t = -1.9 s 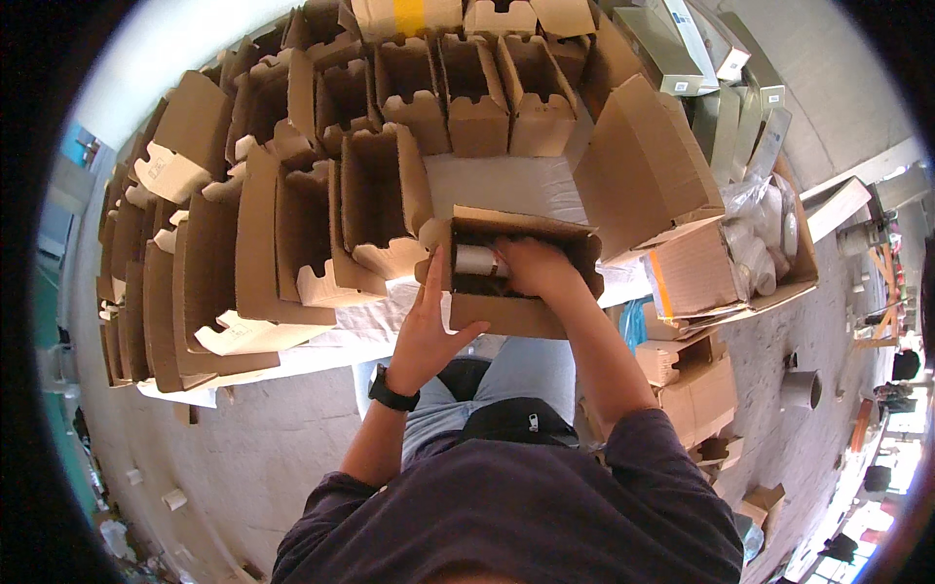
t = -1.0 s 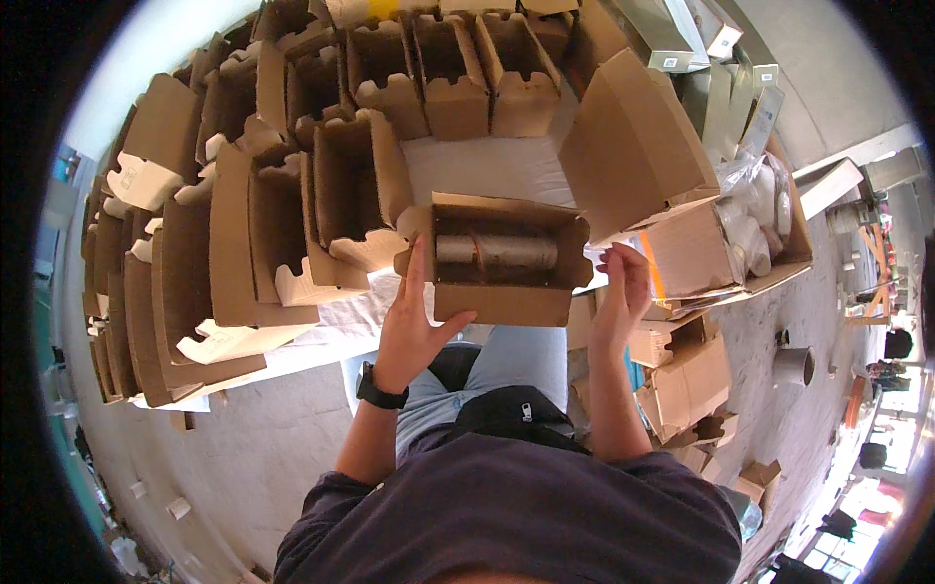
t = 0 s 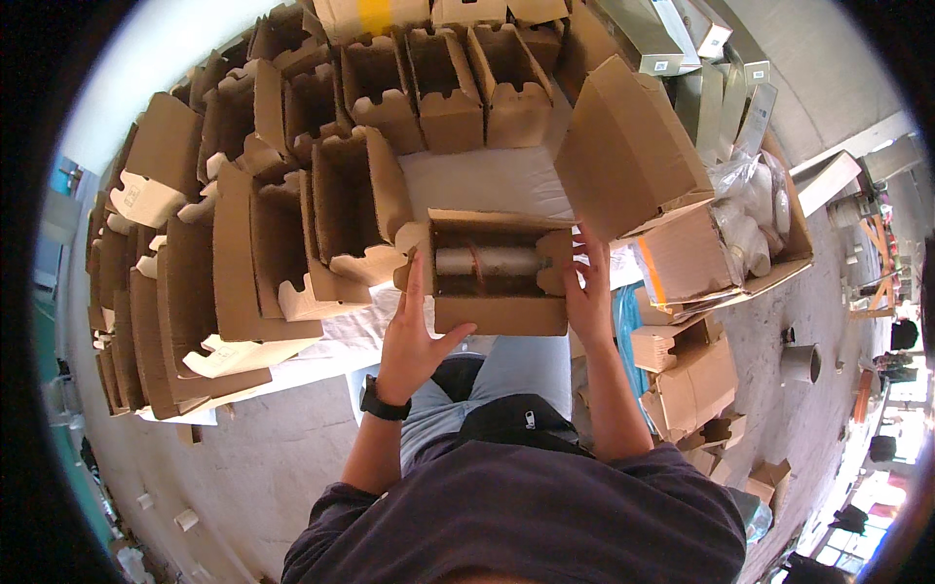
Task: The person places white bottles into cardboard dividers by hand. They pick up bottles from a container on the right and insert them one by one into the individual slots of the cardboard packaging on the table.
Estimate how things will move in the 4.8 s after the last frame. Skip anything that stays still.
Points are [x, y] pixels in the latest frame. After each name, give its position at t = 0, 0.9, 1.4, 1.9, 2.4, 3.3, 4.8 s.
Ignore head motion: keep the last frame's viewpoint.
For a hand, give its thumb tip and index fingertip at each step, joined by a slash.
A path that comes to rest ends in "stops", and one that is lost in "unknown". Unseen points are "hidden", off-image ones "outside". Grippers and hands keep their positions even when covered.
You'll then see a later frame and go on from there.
brown cardboard box with tabbed flaps: [498, 273] [500, 276] [502, 277] [503, 279] [502, 259] [492, 258] [566, 53]
left hand: [474, 326]/[417, 253] [476, 325]/[418, 250] [475, 336]/[428, 260] [474, 334]/[438, 262] [457, 297]/[427, 249] [453, 303]/[433, 264] [447, 320]/[448, 310]
right hand: [568, 267]/[578, 220] [563, 262]/[571, 246] [564, 260]/[568, 246] [563, 260]/[565, 248] [567, 299]/[569, 246] [515, 298]/[497, 225] [558, 74]/[595, 39]

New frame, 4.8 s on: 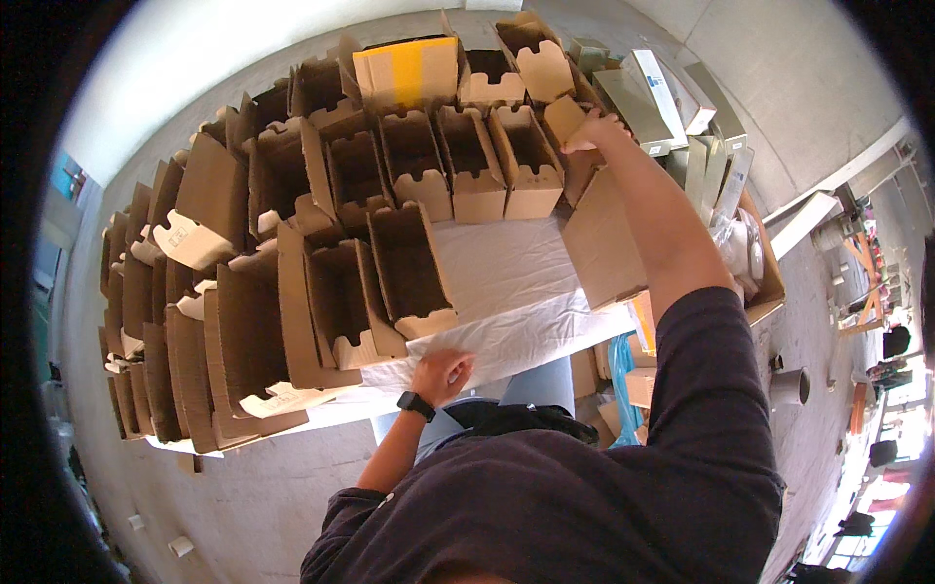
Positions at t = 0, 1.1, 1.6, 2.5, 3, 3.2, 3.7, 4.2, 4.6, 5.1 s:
brown cardboard box with tabbed flaps: [536, 58] [561, 64] [619, 102] [537, 279] [523, 295] [525, 293] [524, 292] [524, 294] [529, 296] [513, 287]
white bottle in plastic wrap: hidden hidden hidden hidden [723, 295] [723, 295] [721, 292] [723, 277] [762, 276] [554, 275]
left hand: [469, 369]/[469, 360] [470, 363]/[471, 358] [471, 370]/[473, 361] [486, 322]/[499, 276] [494, 330]/[493, 325] [485, 326]/[484, 322] stops
right hand: [565, 149]/[596, 114] [572, 52]/[572, 46] [701, 144]/[720, 133] [593, 347]/[587, 320] [584, 330]/[581, 316] [595, 331]/[586, 317] [715, 297]/[727, 299] [724, 272]/[742, 280] [750, 280]/[763, 264] [542, 311]/[546, 264]

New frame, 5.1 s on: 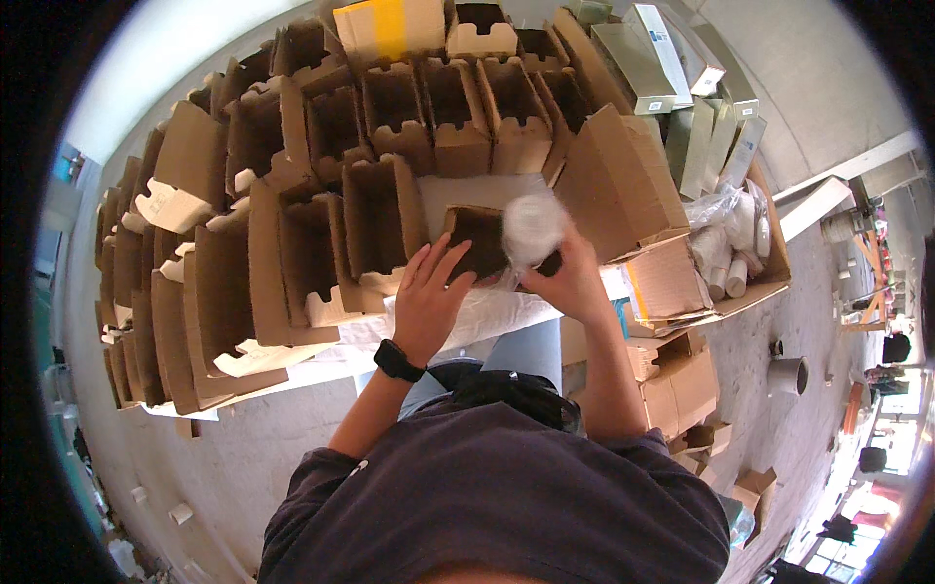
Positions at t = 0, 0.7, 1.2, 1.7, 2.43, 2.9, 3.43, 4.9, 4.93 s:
brown cardboard box with tabbed flaps: [494, 244] [509, 255] [509, 255] [506, 253] [505, 258] [508, 270] [507, 267] [505, 256] [505, 256]
white bottle in plastic wrap: [532, 231] [487, 254] [497, 272] stops
left hand: [461, 285]/[467, 280] [464, 287]/[468, 282] [462, 289]/[468, 282] [463, 289]/[467, 281] [508, 339]/[503, 288] [484, 320]/[450, 265] [471, 309]/[450, 260] [468, 294]/[439, 252] [467, 293]/[439, 251]
right hand: [521, 270]/[527, 219] [514, 282]/[504, 242] [581, 275]/[582, 260] [557, 287]/[559, 264] [552, 300]/[562, 265] [550, 304]/[563, 267] [545, 308]/[562, 266] [611, 274]/[592, 255] [599, 274]/[590, 253]

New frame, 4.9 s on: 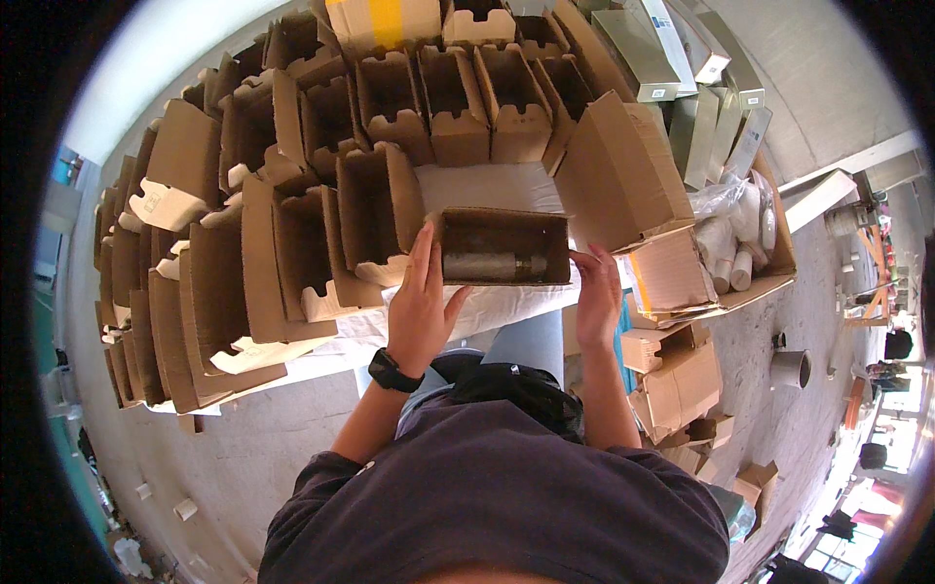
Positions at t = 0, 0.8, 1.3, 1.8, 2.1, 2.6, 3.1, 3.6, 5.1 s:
brown cardboard box with tabbed flaps: [539, 35] [539, 35] [539, 35] [539, 35] [539, 35] [539, 35] [539, 35] [539, 35] outside
left hand: [466, 285]/[436, 242] [463, 287]/[436, 243] [465, 287]/[437, 244] [463, 289]/[438, 242] [478, 300]/[452, 239] [465, 294]/[438, 238] [463, 295]/[465, 261] [474, 311]/[467, 262] outside
right hand: [601, 264]/[592, 243] [556, 267]/[570, 229] [559, 296]/[564, 250] [538, 302]/[563, 249] [538, 301]/[563, 249] [550, 286]/[566, 251] [546, 272]/[545, 257] [513, 298]/[503, 234] [517, 291]/[499, 230]

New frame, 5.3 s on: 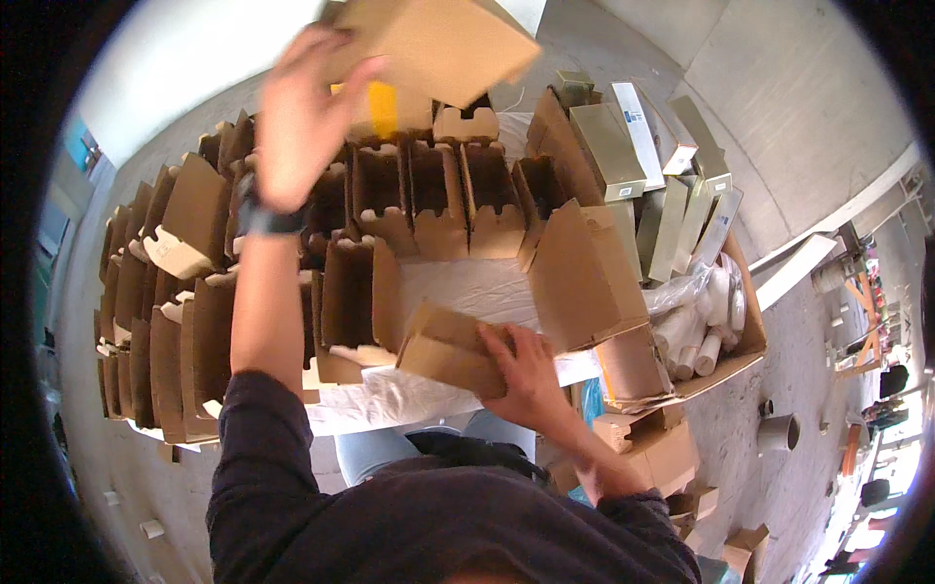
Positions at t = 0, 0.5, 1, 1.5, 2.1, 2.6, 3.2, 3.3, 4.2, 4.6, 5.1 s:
brown cardboard box with tabbed flaps: [456, 352] [552, 64] [524, 98] [526, 126] hidden hidden hidden hidden hidden hidden hidden
brown cardboard box with tabbed flaps: [431, 44] [288, 259] [410, 312] [429, 322] [474, 331] [480, 333] [465, 335] [461, 329] [463, 332] [461, 331] [458, 326]
left hand: [375, 64]/[349, 41] [245, 372]/[238, 367] [376, 414]/[378, 394] [402, 410]/[411, 394] [440, 356]/[448, 357] [436, 359]/[450, 331] [418, 365]/[431, 351] [421, 359]/[430, 342] [449, 375]/[405, 325] [443, 370]/[403, 326] [438, 369]/[402, 326]
right hand: [487, 391]/[485, 325] [559, 92]/[614, 46] [516, 103]/[551, 83] [515, 116]/[540, 96] [528, 349]/[491, 321] [487, 377]/[479, 369] [453, 389]/[441, 379] [449, 386]/[437, 376] [496, 365]/[536, 326] [496, 369]/[528, 333] [573, 353]/[575, 339]

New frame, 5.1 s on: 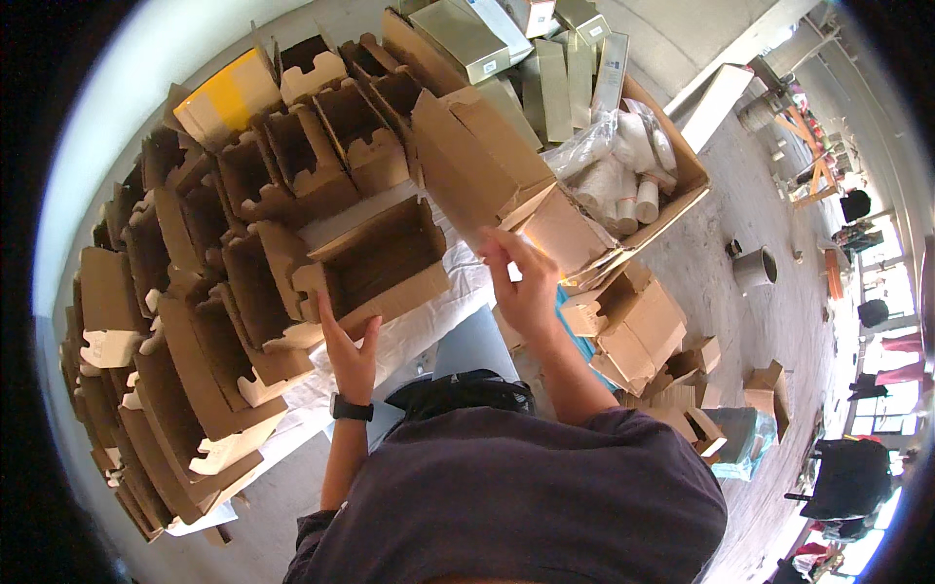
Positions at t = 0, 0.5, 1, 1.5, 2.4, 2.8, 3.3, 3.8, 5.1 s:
white bottle in plastic wrap: [647, 199] [643, 181] [668, 157] [502, 198] [365, 275] [374, 273] [371, 271] [373, 274] [378, 269]
right hand: [495, 244]/[491, 228] [631, 173]/[638, 174] [665, 178]/[690, 172] [457, 234]/[477, 168] [395, 256]/[378, 233] [419, 262]/[403, 249] [376, 273]/[361, 262] [379, 279]/[360, 259] [441, 248]/[431, 214]

